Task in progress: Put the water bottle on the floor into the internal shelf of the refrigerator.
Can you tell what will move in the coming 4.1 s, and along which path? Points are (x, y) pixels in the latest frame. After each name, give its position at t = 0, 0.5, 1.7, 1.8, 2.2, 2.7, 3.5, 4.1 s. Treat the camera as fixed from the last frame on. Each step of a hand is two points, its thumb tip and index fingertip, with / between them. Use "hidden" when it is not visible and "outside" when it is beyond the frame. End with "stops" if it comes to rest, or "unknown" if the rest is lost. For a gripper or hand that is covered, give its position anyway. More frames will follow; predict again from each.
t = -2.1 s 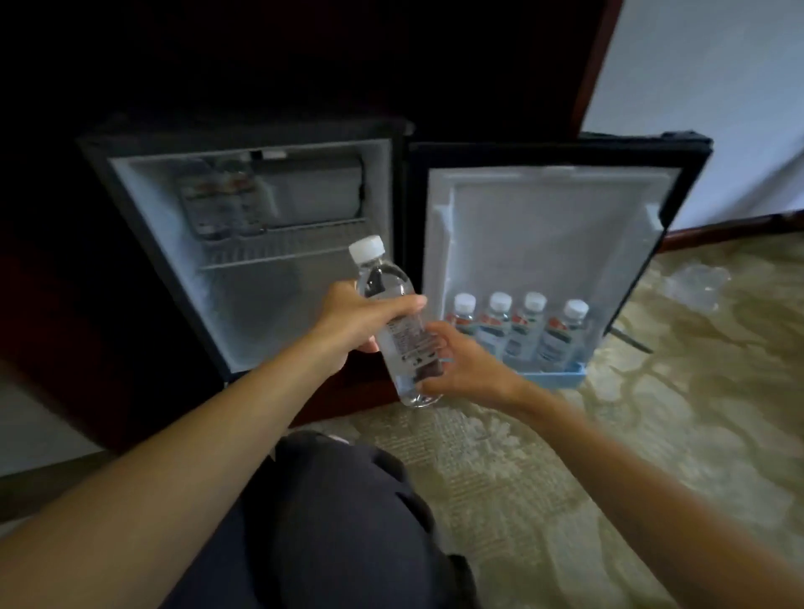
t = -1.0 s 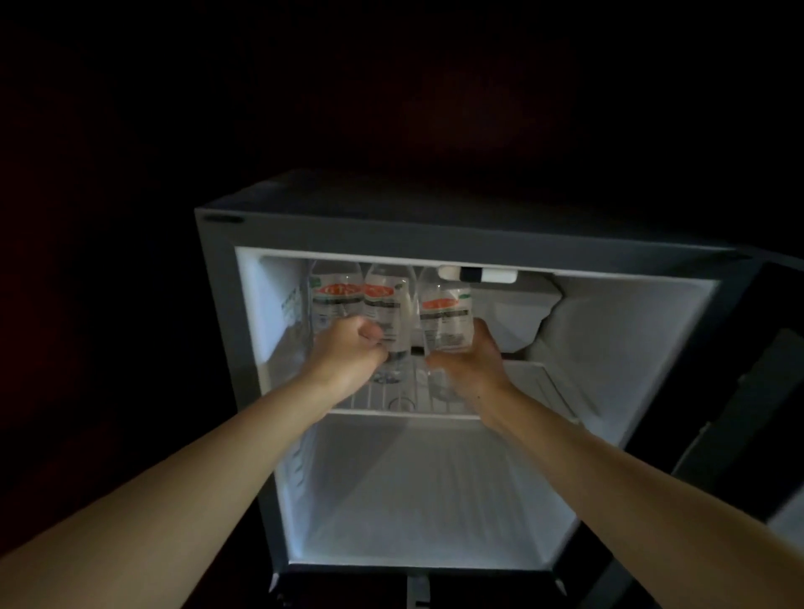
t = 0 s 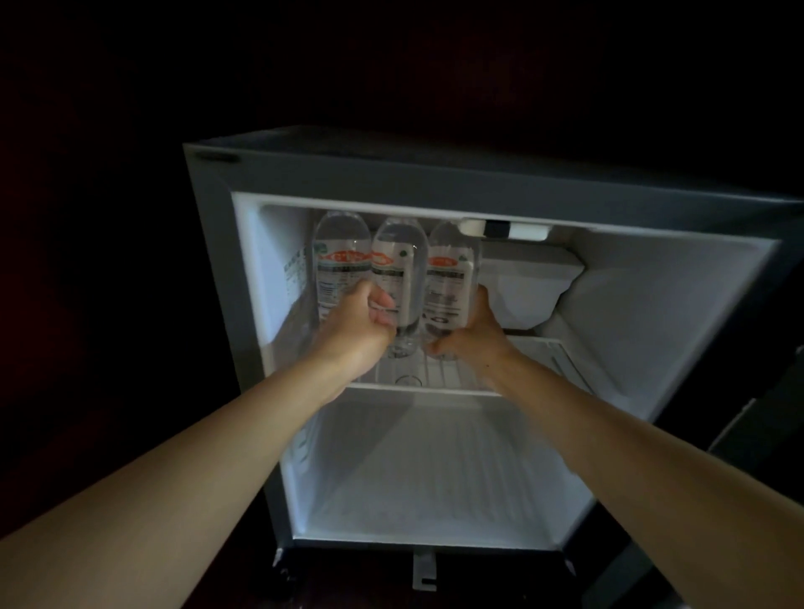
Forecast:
left hand: (384, 327)/(397, 307) (414, 359)/(423, 327) unknown
right hand: (421, 347)/(447, 293) (457, 344)/(487, 287) unknown

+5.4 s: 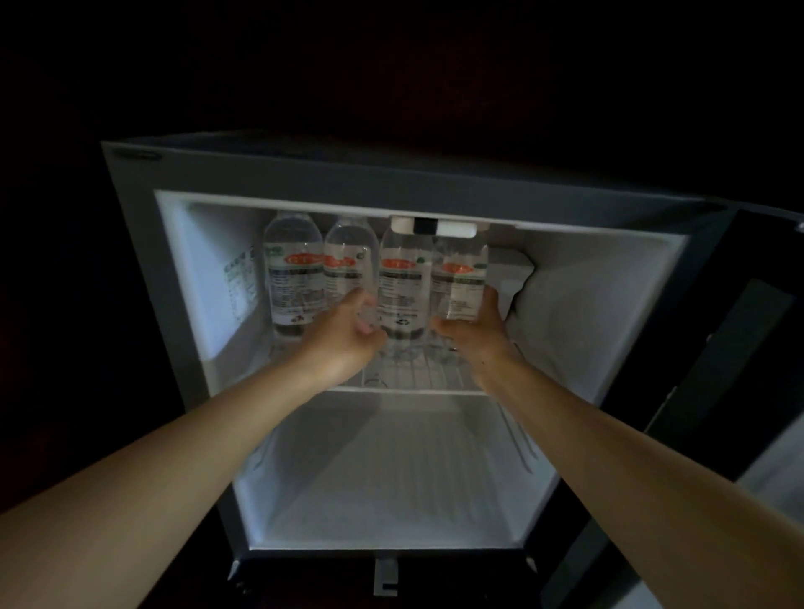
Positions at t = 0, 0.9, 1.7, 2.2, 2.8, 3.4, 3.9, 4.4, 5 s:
left hand: (388, 328)/(386, 301) (414, 361)/(416, 320) unknown
right hand: (419, 316)/(445, 290) (462, 356)/(470, 335) unknown

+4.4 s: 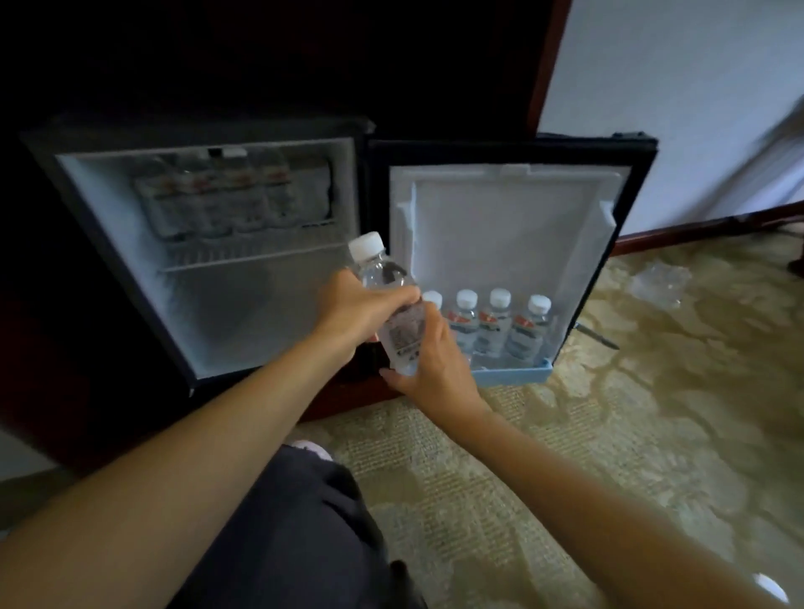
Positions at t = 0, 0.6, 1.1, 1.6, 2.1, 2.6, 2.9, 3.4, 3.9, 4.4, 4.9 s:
clear water bottle with white cap: (393, 308) (303, 215) (320, 194) stops
clear water bottle with white cap: (724, 596) (724, 596) (724, 596) (724, 596) (724, 596) (724, 596) (724, 596) (724, 596) (707, 608) (617, 593) (446, 441)
left hand: (420, 290)/(396, 284) (252, 217)/(250, 207) (244, 216)/(246, 195) (248, 218)/(246, 193) (259, 236)/(262, 229) (489, 413)/(492, 411) outside outside outside (626, 588)/(617, 548) (481, 472)/(470, 427)
right hand: (380, 371)/(418, 300) (291, 243)/(311, 214) (295, 210)/(317, 190) (307, 219)/(321, 192) (313, 243)/(315, 225) (529, 444)/(522, 430) outside outside/(797, 605) outside/(746, 567) (636, 564)/(648, 546) (449, 418)/(465, 405)

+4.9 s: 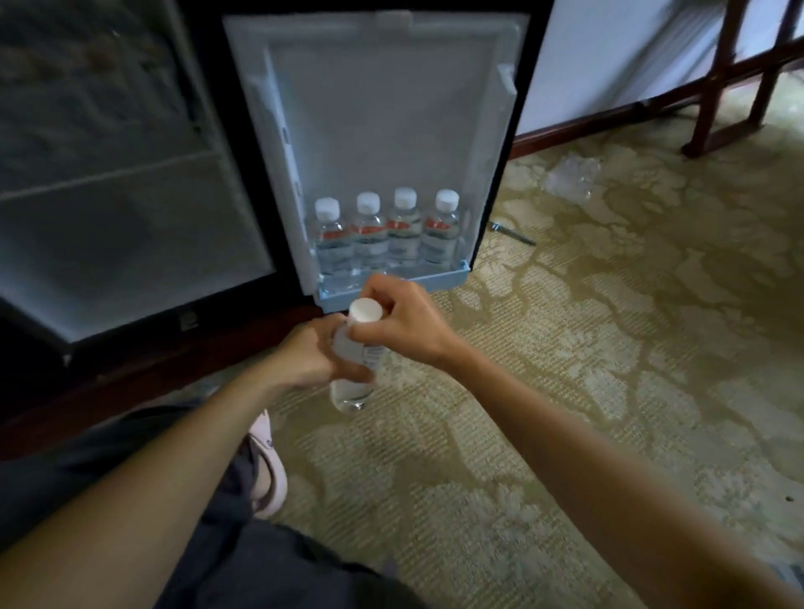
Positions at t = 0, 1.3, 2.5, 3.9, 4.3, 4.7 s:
clear water bottle with white cap: (357, 358) (74, 250) (51, 222) hidden hidden hidden
left hand: (388, 381)/(376, 338) (60, 251)/(63, 245) (38, 227)/(31, 216) (528, 324)/(525, 339) outside outside
right hand: (347, 332)/(364, 316) (105, 290)/(105, 266) (71, 233)/(80, 227) (554, 395)/(548, 378) outside outside

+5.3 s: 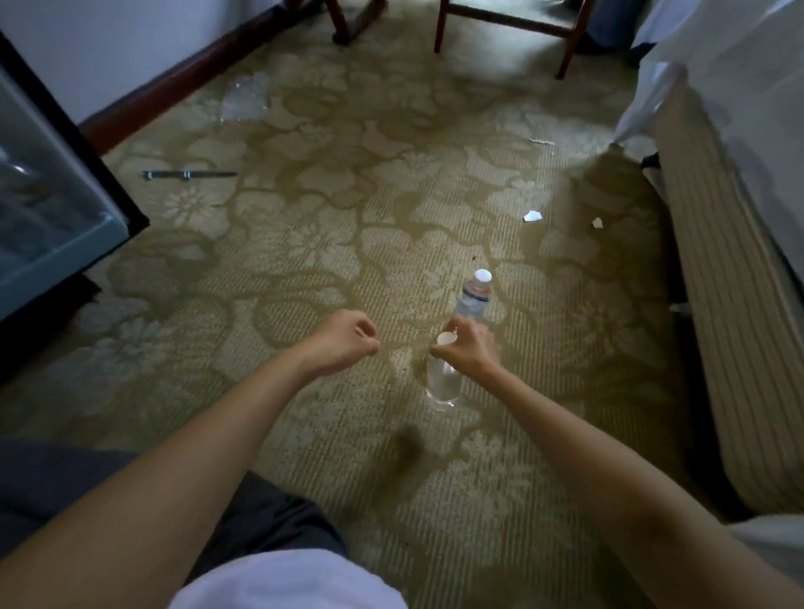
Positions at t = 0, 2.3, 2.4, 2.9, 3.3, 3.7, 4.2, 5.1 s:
clear water bottle with white cap: (443, 372) outside outside outside stops
clear water bottle with white cap: (472, 299) (472, 299) (472, 299) (472, 299) (472, 299) (472, 299) (472, 299) (458, 317)
left hand: (379, 341)/(379, 332) outside outside outside outside outside (237, 289)/(229, 279) (375, 308)/(373, 301)
right hand: (431, 346)/(441, 332) outside outside outside outside outside (300, 299)/(297, 296) (471, 304)/(465, 284)

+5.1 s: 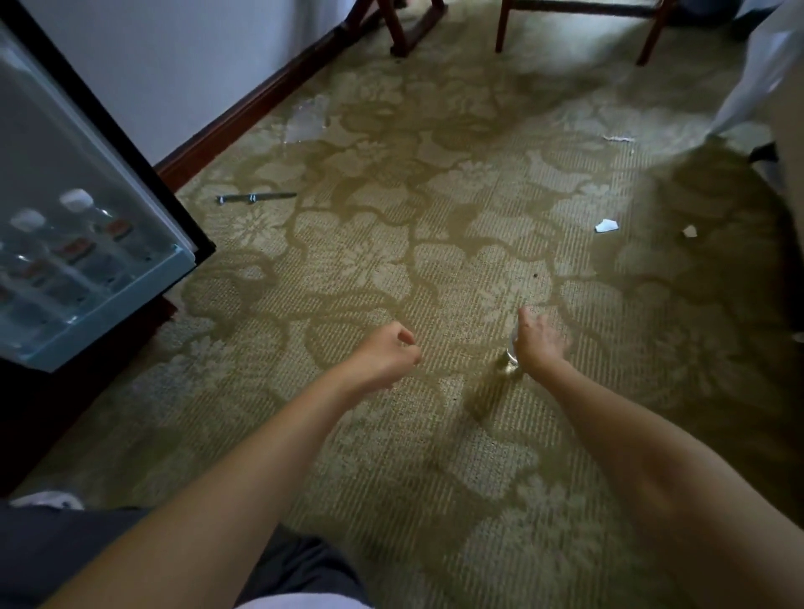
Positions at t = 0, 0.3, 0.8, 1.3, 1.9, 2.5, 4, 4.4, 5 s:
clear water bottle with white cap: (516, 347) (464, 358) (96, 364) outside outside outside outside outside hidden
left hand: (419, 351)/(418, 341) (365, 366)/(366, 350) (202, 382)/(202, 343) outside outside outside outside unknown
right hand: (532, 336)/(524, 312) (449, 331)/(461, 318) (123, 340)/(130, 318) outside outside outside outside unknown

